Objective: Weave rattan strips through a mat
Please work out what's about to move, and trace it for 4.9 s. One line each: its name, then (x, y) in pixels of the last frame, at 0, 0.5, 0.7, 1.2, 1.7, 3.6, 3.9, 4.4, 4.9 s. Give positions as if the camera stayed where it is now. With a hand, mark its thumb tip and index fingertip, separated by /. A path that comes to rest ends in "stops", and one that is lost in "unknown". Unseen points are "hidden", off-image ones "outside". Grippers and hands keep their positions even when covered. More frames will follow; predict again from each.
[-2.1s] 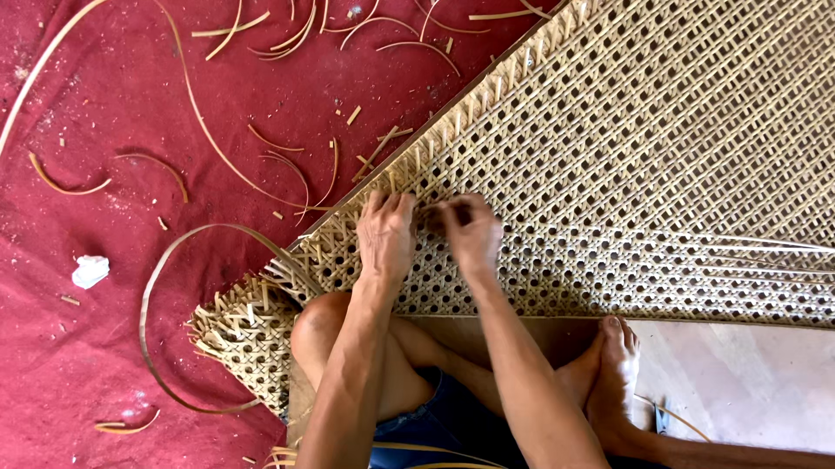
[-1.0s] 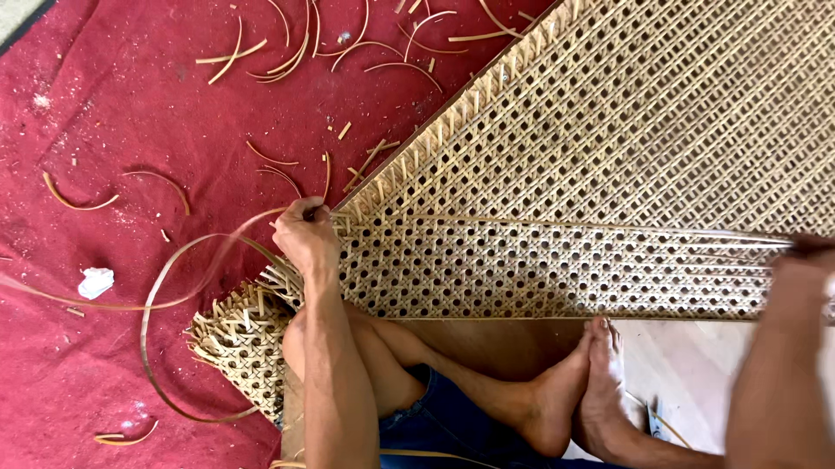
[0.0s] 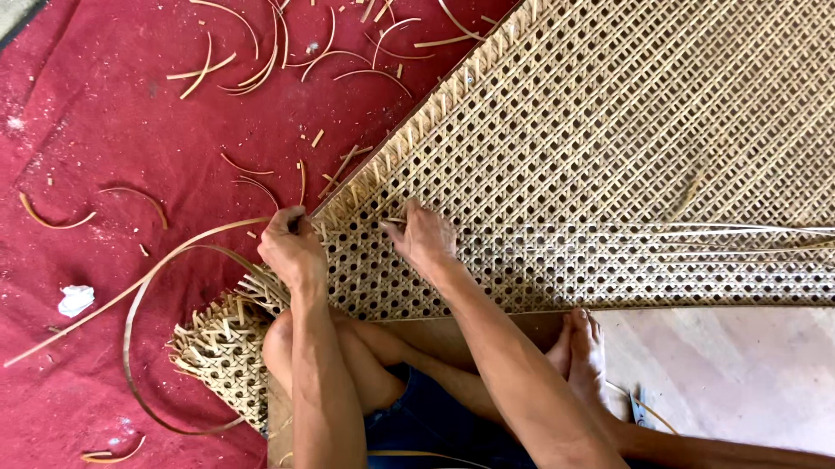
long thin rattan weaving strip: (365, 223) (437, 214) (427, 217) (487, 218) (498, 215) (316, 213) (228, 271) (172, 196) (116, 195)
left hand: (305, 225)/(305, 215) (297, 222)/(295, 213) (297, 219)/(294, 210) (295, 221)/(295, 211) (301, 228)/(301, 217) (472, 345)/(474, 337) (320, 314)/(333, 308) (430, 270)/(428, 260) (396, 240)/(397, 235)
right hand: (392, 227)/(407, 228) (560, 200)/(567, 211) (534, 207)/(545, 206) (405, 215)/(417, 226) (546, 214)/(556, 225) (540, 323)/(531, 313) (631, 281)/(627, 278) (460, 268)/(459, 267) (409, 224)/(409, 223)

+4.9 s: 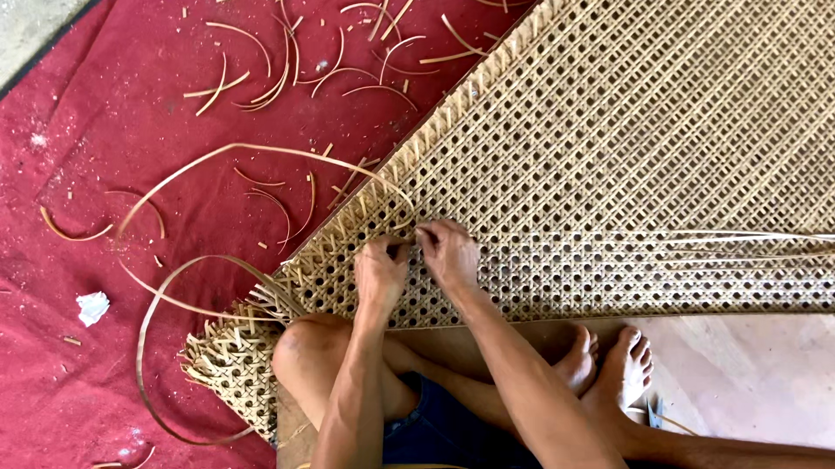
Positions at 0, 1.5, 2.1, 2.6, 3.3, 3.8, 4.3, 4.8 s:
long thin rattan weaving strip: (137, 208) (180, 188) (188, 195) (186, 192) (188, 206) (191, 180) (197, 176) (207, 167)
left hand: (404, 250)/(405, 245) (415, 252)/(413, 247) (423, 240)/(426, 239) (417, 241)/(417, 238) (461, 220)/(472, 212) (436, 251)/(437, 246) (439, 229)/(447, 226) (383, 224)/(378, 233)
right hand: (417, 235)/(416, 234) (428, 229)/(432, 227) (423, 231)/(431, 227) (430, 221)/(439, 222) (509, 206)/(511, 204) (446, 225)/(452, 225) (454, 225)/(458, 222) (476, 216)/(480, 210)

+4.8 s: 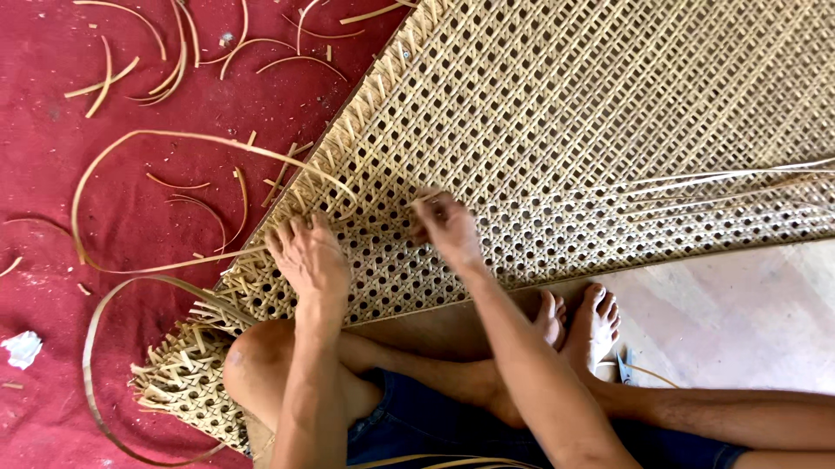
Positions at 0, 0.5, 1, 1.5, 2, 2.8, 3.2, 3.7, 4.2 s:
long thin rattan weaving strip: (80, 190) (315, 224) (422, 201) (504, 180) (468, 195) (544, 166) (499, 190) (564, 195) (422, 281)
left hand: (319, 221)/(318, 230) (273, 222)/(262, 208) (376, 211)/(346, 196) (321, 222)/(328, 215) (333, 223)/(345, 218) (330, 224)/(341, 214) (332, 228)/(340, 216) (452, 219)/(449, 208) (233, 233)/(226, 214)
right hand: (419, 199)/(425, 190) (656, 145)/(656, 146) (442, 192)/(438, 200) (575, 162)/(568, 168) (420, 194)/(410, 204) (438, 197)/(426, 199) (603, 176)/(593, 170) (683, 174)/(676, 169) (587, 226)/(581, 219)

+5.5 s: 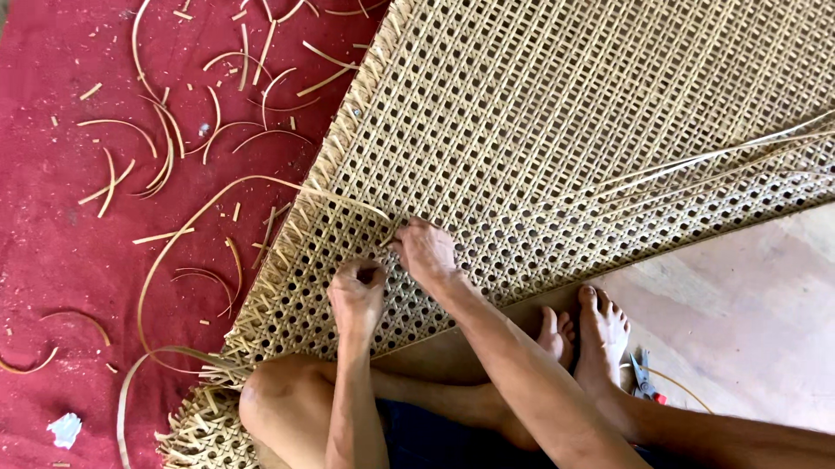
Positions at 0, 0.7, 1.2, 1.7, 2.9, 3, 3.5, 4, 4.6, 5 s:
long thin rattan weaving strip: (163, 254) (199, 231) (200, 226) (217, 233) (204, 214) (207, 208) (221, 223) (309, 315) (513, 202) (543, 186)
left hand: (384, 270)/(384, 264) (428, 240)/(429, 230) (405, 264)/(410, 257) (366, 284)/(375, 279) (436, 233)/(437, 224) (426, 232)/(433, 226) (339, 272)/(345, 271) (309, 234)/(251, 237) (369, 234)/(378, 227) (324, 248)/(336, 228)
right hand: (393, 246)/(400, 247) (449, 221)/(450, 217) (413, 237)/(415, 235) (435, 224)/(436, 221) (449, 220)/(452, 217) (475, 206)/(476, 206) (512, 183)/(494, 193) (531, 200)/(521, 206) (645, 160)/(628, 161) (475, 206)/(462, 221)

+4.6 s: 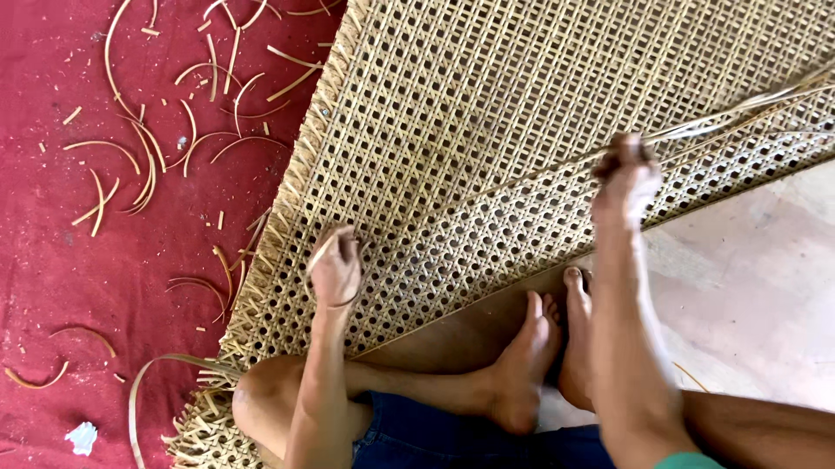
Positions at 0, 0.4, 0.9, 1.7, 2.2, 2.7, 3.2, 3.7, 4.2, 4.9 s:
long thin rattan weaving strip: (483, 195) (510, 177) (495, 205) (587, 146) (565, 150) (526, 196) (575, 145) (497, 270) (224, 258) (236, 261)
left hand: (345, 238)/(353, 231) (298, 256)/(308, 236) (357, 249)/(360, 232) (359, 252)/(360, 235) (360, 255)/(359, 237) (388, 249)/(385, 220) (357, 309)/(370, 298) (409, 258)/(400, 231) (480, 237)/(478, 228) (435, 248)/(432, 243)
right hand: (612, 142)/(596, 144) (443, 204)/(433, 219) (523, 167)/(511, 184) (483, 195)/(491, 196) (444, 211)/(439, 216) (577, 174)/(569, 176) (637, 245)/(637, 222) (571, 303)/(576, 282) (494, 235)/(489, 224) (434, 221)/(441, 221)

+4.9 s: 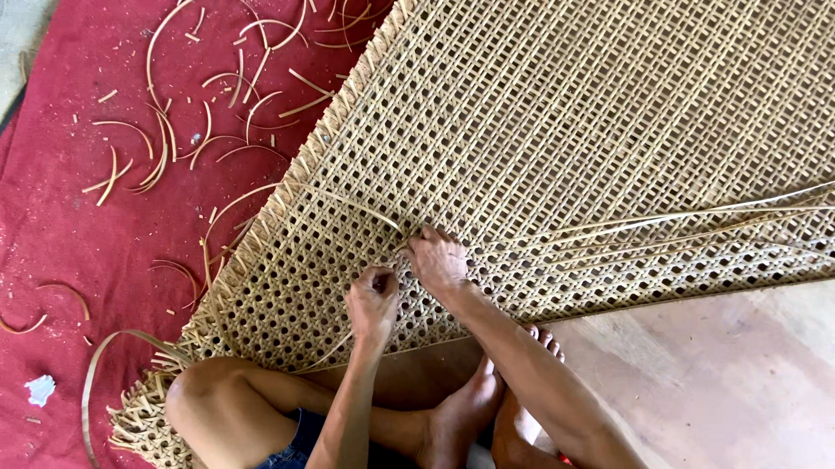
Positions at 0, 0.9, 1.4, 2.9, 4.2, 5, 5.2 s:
long thin rattan weaving strip: (206, 254) (209, 239) (211, 244) (241, 195) (487, 227) (567, 214) (553, 225)
left hand: (396, 280)/(396, 275) (424, 264)/(424, 255) (423, 258)/(427, 250) (442, 256)/(447, 253) (325, 237)/(322, 240) (366, 221)/(363, 206) (399, 241)/(402, 231)
right hand: (407, 253)/(414, 255) (432, 241)/(434, 243) (433, 244)/(436, 243) (448, 241)/(452, 236) (667, 194)/(653, 191) (698, 181)/(688, 190) (613, 188)/(599, 196)

